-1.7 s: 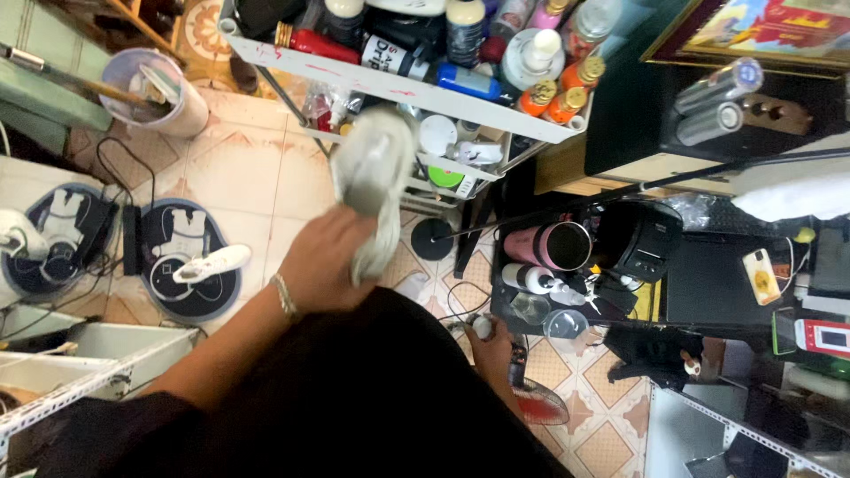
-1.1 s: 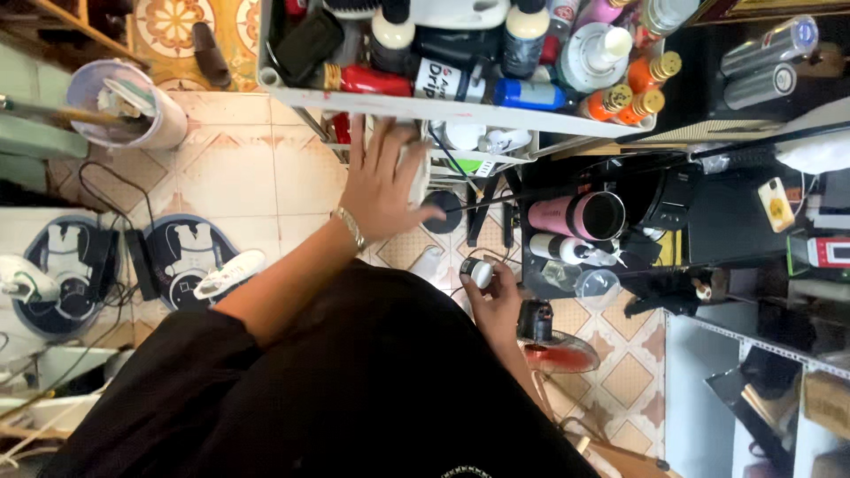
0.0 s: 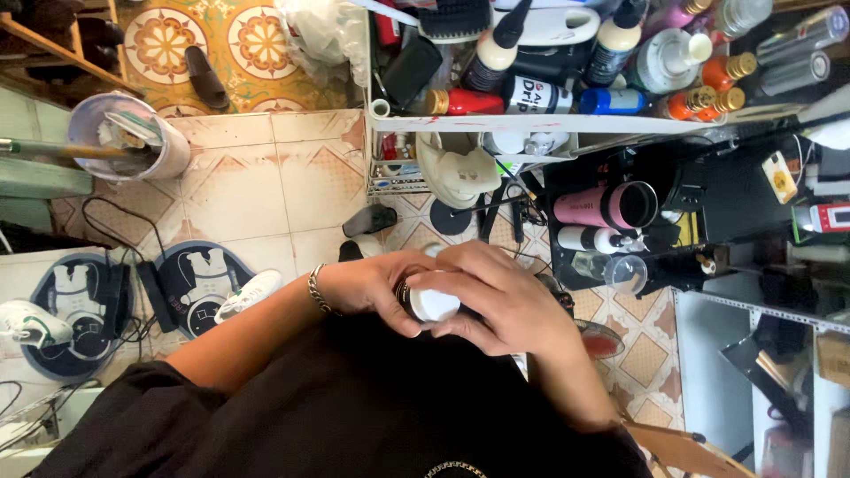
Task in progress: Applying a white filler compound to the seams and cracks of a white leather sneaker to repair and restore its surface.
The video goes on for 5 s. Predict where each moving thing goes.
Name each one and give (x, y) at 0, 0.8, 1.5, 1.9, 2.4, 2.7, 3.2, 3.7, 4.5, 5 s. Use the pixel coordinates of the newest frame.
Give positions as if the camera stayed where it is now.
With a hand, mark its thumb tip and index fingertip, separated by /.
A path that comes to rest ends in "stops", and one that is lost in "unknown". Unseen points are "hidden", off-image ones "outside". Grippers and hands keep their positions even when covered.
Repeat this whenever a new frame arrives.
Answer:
white leather sneaker: (457, 170) (457, 170) (457, 170) (457, 170) (463, 198) (495, 231) (452, 298) (281, 169) (194, 122) (270, 146)
black-labelled jar of white filler: (414, 296) (424, 210) (422, 51) stops
white jar lid: (434, 299) (552, 133) (526, 80) stops
thin white-handled applicator tool: (388, 11) (388, 11) (388, 11) (388, 11) (388, 11) (388, 11) (388, 11) (388, 11) outside (571, 128)
left hand: (416, 329)/(444, 302) (444, 254)/(464, 160) (462, 74)/outside (461, 69)/(433, 4) (371, 98)/(341, 14) (335, 156)/(320, 133) (330, 186)/(401, 155) (203, 127)/(345, 95) (167, 121)/(239, 106) (252, 147)/(303, 94)
right hand: (430, 330)/(416, 276) (537, 158)/(592, 116) (546, 133)/(566, 140) (452, 198)/(515, 182) (424, 190)/(457, 188) (457, 269)/(502, 239) (544, 373)/(572, 287) outside outside (582, 127)/(593, 117)

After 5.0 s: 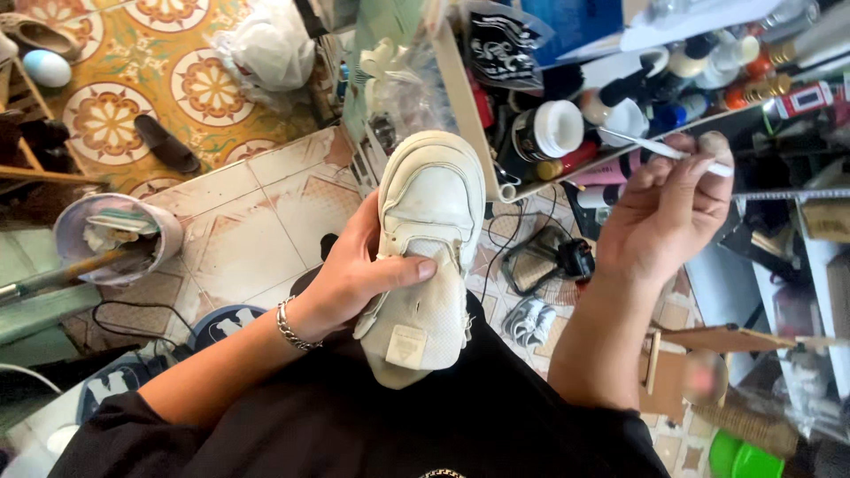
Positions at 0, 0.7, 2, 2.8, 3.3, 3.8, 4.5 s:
white leather sneaker: (425, 255) (455, 241) (417, 241) (389, 236) stops
thin white-handled applicator tool: (667, 151) (637, 148) (539, 242) (506, 263) stops
left hand: (426, 268)/(421, 191) (446, 269)/(433, 187) (454, 258)/(390, 177) (451, 260)/(381, 185) stops
right hand: (697, 159)/(701, 147) (644, 144)/(660, 142) (543, 242)/(557, 242) (489, 261)/(520, 261) (481, 264)/(517, 267) (485, 259)/(516, 259) (484, 268)/(521, 272)

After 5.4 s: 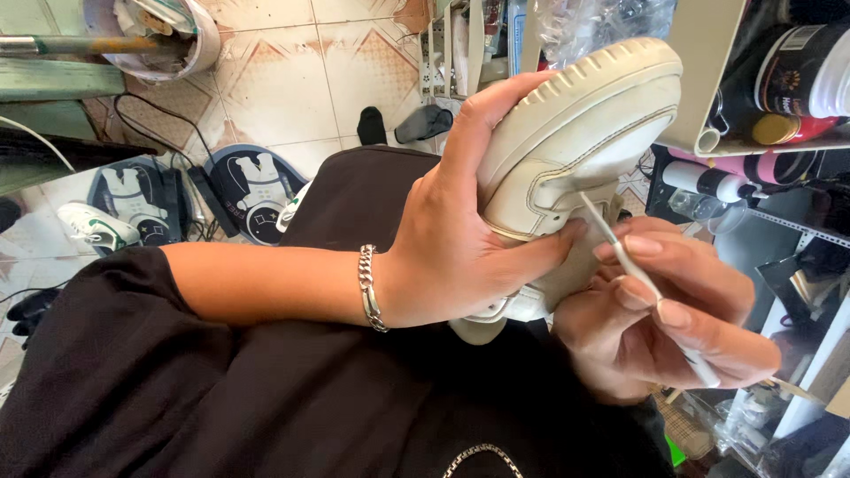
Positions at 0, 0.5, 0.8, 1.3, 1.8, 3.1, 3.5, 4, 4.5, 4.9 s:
white leather sneaker: (568, 178) (565, 178) (565, 176) (564, 173) (565, 171) (565, 174) (560, 174) (545, 167) (543, 181) (569, 202)
thin white-handled applicator tool: (648, 288) (642, 286) (648, 281) (659, 277) (656, 273) (687, 237) (729, 299) (713, 189) (842, 343) outside
left hand: (575, 229)/(535, 89) (575, 227)/(530, 87) (575, 223)/(533, 87) (580, 219)/(533, 83) (576, 220)/(531, 81) (579, 220)/(534, 80) (573, 216)/(529, 79) (568, 239)/(512, 84) (558, 212)/(518, 70) (589, 230)/(575, 81)
right hand: (634, 272)/(677, 308) (630, 276)/(670, 306) (638, 269)/(678, 299) (658, 273)/(691, 299) (652, 266)/(687, 298) (699, 230)/(718, 246) (728, 257)/(747, 291) (537, 248)/(563, 160) (833, 299)/outside outside

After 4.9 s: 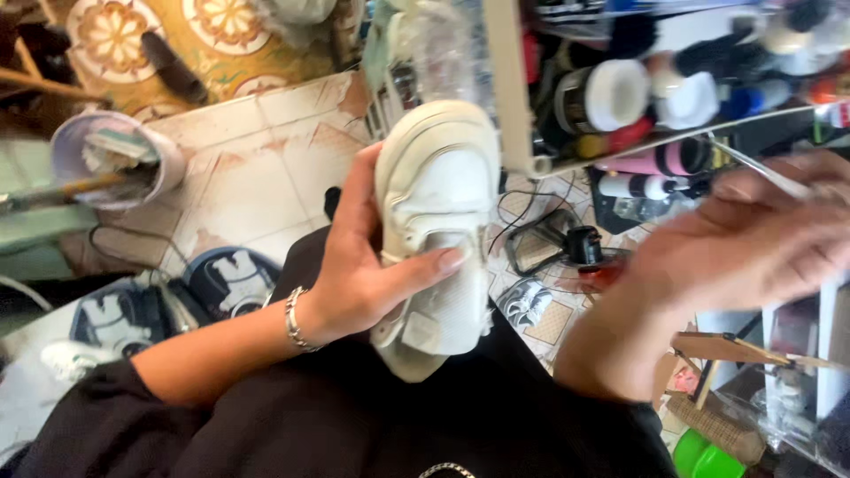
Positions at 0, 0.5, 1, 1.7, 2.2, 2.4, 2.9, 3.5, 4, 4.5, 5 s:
white leather sneaker: (436, 236) (488, 244) (505, 260) (468, 246) (407, 235) (402, 238) (425, 237) (447, 232) stops
thin white-handled applicator tool: (786, 181) (731, 109) (743, 99) (633, 219) (526, 247) (518, 256) (525, 268) (545, 256) (555, 251) stops
left hand: (455, 255)/(414, 147) (503, 263)/(458, 180) (520, 276)/(457, 192) (486, 256)/(435, 182) (425, 261)/(383, 172) (419, 267)/(379, 175) (437, 269)/(404, 178) (457, 267)/(424, 174) (456, 268)/(421, 171) (455, 268)/(418, 174) (454, 274)/(413, 172)
right hand: (838, 217)/(809, 186) (713, 92)/(745, 89) (722, 83)/(763, 83) (622, 217)/(653, 213) (525, 246)/(542, 246) (517, 253)/(533, 258) (517, 274)/(537, 279) (538, 256)/(558, 265) (587, 254)/(571, 255) (584, 252)/(573, 247) (564, 242)/(574, 243)

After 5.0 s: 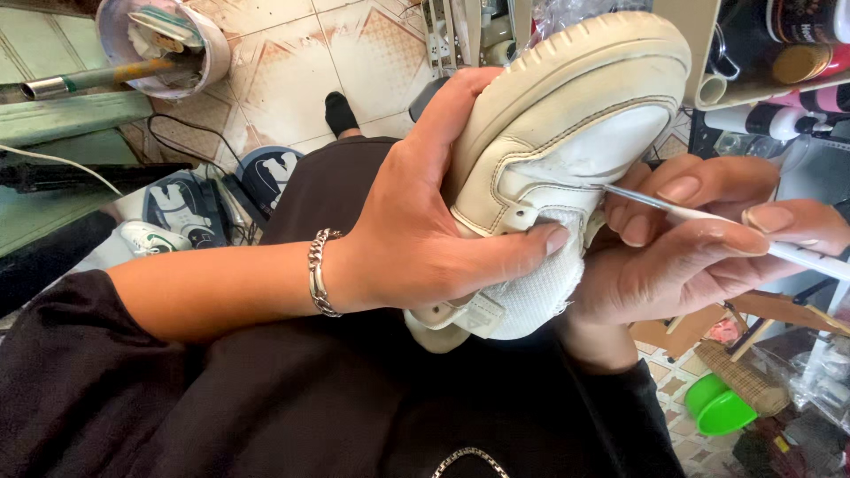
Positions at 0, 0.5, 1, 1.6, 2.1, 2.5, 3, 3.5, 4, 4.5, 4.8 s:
white leather sneaker: (550, 182) (548, 183) (547, 185) (549, 187) (546, 186) (544, 189) (532, 188) (541, 200) (554, 203) (595, 215) (609, 228)
thin white-handled applicator tool: (724, 228) (721, 234) (719, 240) (714, 245) (710, 248) (707, 254) outside outside outside (799, 221) (772, 262)
left hand: (554, 238)/(518, 88) (556, 237)/(521, 89) (554, 239)/(518, 92) (555, 240)/(520, 96) (550, 242)/(518, 94) (551, 243)/(519, 98) (549, 215)/(539, 81) (579, 221)/(565, 76) (597, 217)/(583, 80) (635, 230)/(619, 93) (640, 259)/(619, 132)
right hand: (738, 219)/(744, 218) (731, 223)/(727, 230) (732, 236)/(713, 232) (735, 254)/(733, 237) (715, 250)/(719, 244) (721, 268)/(720, 253) outside outside outside (792, 232)/(826, 223) (765, 269)/(803, 268)

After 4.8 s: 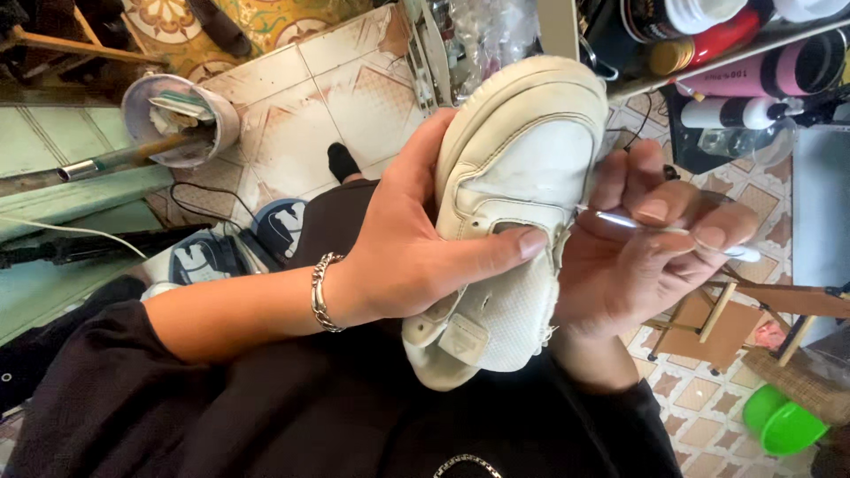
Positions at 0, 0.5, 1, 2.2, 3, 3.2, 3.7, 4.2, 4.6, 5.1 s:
white leather sneaker: (511, 219) (504, 231) (502, 232) (600, 221) (620, 223) (616, 222) (607, 225) (585, 228) (549, 227) (496, 223)
thin white-handled applicator tool: (671, 234) (646, 252) (642, 252) (743, 277) (764, 277) (767, 274) (766, 277) (733, 278) (812, 207) outside
left hand: (535, 242)/(509, 139) (527, 263)/(493, 151) (526, 262)/(490, 149) (629, 253)/(588, 143) (650, 252)/(609, 143) (645, 250)/(604, 139) (636, 254)/(597, 139) (613, 258)/(576, 142) (581, 247)/(553, 126) (526, 216)/(503, 106)
right hand: (667, 241)/(696, 235) (624, 263)/(673, 264) (618, 268)/(668, 266) (725, 252)/(766, 277) (749, 251)/(777, 265) (739, 252)/(782, 275) (750, 265)/(786, 275) (705, 258)/(745, 279) (806, 172)/outside outside

